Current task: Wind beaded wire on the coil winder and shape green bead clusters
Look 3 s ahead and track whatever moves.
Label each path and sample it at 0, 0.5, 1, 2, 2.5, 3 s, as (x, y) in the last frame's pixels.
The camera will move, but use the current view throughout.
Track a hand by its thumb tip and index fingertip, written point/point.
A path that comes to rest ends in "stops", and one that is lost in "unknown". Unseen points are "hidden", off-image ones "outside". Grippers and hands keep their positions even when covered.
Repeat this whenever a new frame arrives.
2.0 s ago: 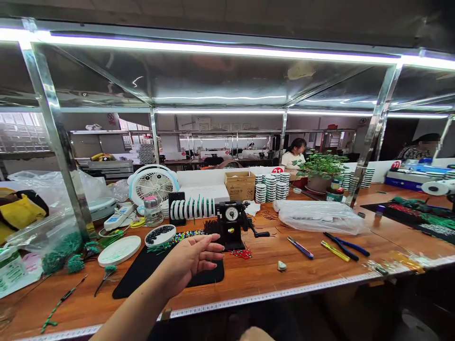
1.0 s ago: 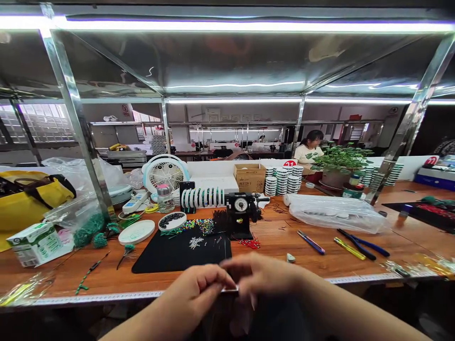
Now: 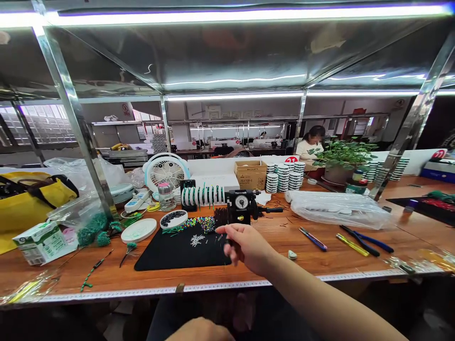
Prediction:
black winder crank handle: (274, 209) (274, 209) (274, 209) (263, 213) stops
left hand: outside (219, 235)/(224, 238) (230, 335)/(242, 338) (222, 240)/(229, 242) (234, 305)/(248, 316) (234, 286)/(242, 286)
right hand: (225, 225)/(217, 235) outside (222, 249)/(215, 262) (264, 219)/(259, 217) stops

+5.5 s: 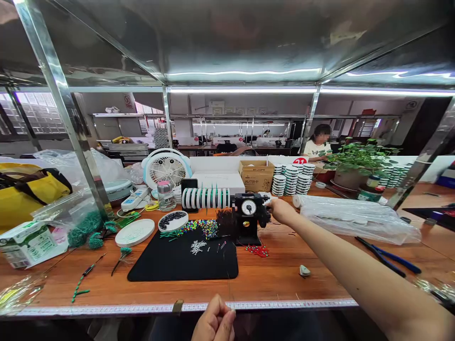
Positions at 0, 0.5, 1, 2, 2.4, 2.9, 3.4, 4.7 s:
black winder crank handle: (269, 202) (278, 204) (271, 198) (268, 209) stops
right hand: (269, 211)/(268, 214) (280, 208)/(274, 210) (273, 201)/(266, 197) (234, 195)/(224, 189) (222, 186)/(223, 193) (221, 186)/(226, 195) stops

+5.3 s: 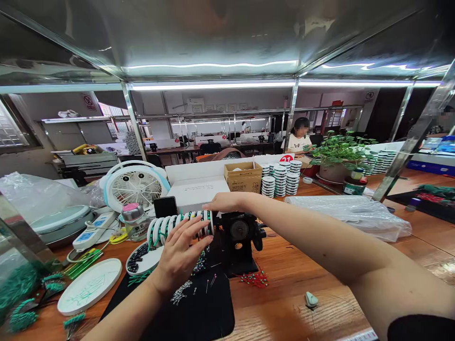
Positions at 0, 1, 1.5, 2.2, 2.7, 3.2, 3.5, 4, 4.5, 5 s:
left hand: (196, 243)/(213, 240) (208, 216)/(210, 216) (207, 219)/(209, 219) (208, 214)/(211, 214) (208, 214)/(212, 215) (208, 213)/(207, 210) (203, 206)/(206, 202) stops
right hand: (202, 211)/(214, 216) (188, 273)/(186, 273) (176, 265)/(176, 264) (173, 277)/(172, 277) (211, 205)/(210, 207) (207, 214)/(209, 218) (209, 216)/(207, 220) (209, 213)/(207, 216) (208, 216)/(206, 220) (202, 215)/(207, 216)

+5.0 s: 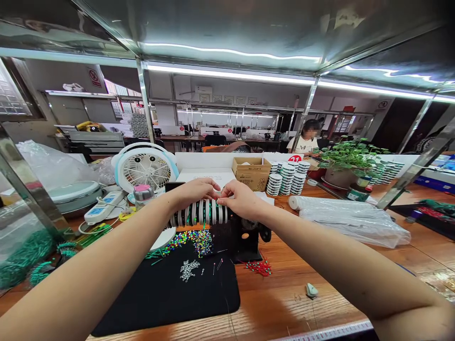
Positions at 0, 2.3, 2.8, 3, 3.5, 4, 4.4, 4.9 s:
stack of white spools with green beads: (198, 212) (202, 207) (201, 213) (201, 213) (199, 213) (197, 213) (191, 213) (187, 212)
black winder crank handle: hidden (289, 232) (275, 220) (272, 217) (269, 226) hidden hidden hidden
small black spindle nut: hidden hidden (164, 215) (162, 219) (147, 253) (126, 298) (126, 298) hidden
right hand: (218, 201)/(222, 202) (292, 229)/(301, 241) unknown

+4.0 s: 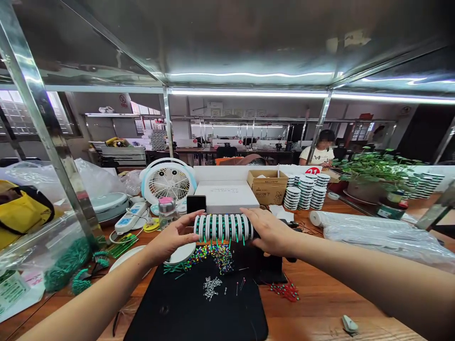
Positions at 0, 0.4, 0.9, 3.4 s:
stack of white spools with green beads: (223, 227) (216, 227) (213, 226) (414, 258)
left hand: (200, 234)/(204, 212) (196, 232)/(200, 214) (194, 230)/(197, 212) (402, 259)/(406, 265)
right hand: (253, 240)/(241, 211) (248, 240)/(236, 210) (243, 241)/(231, 215) (442, 237)/(426, 236)

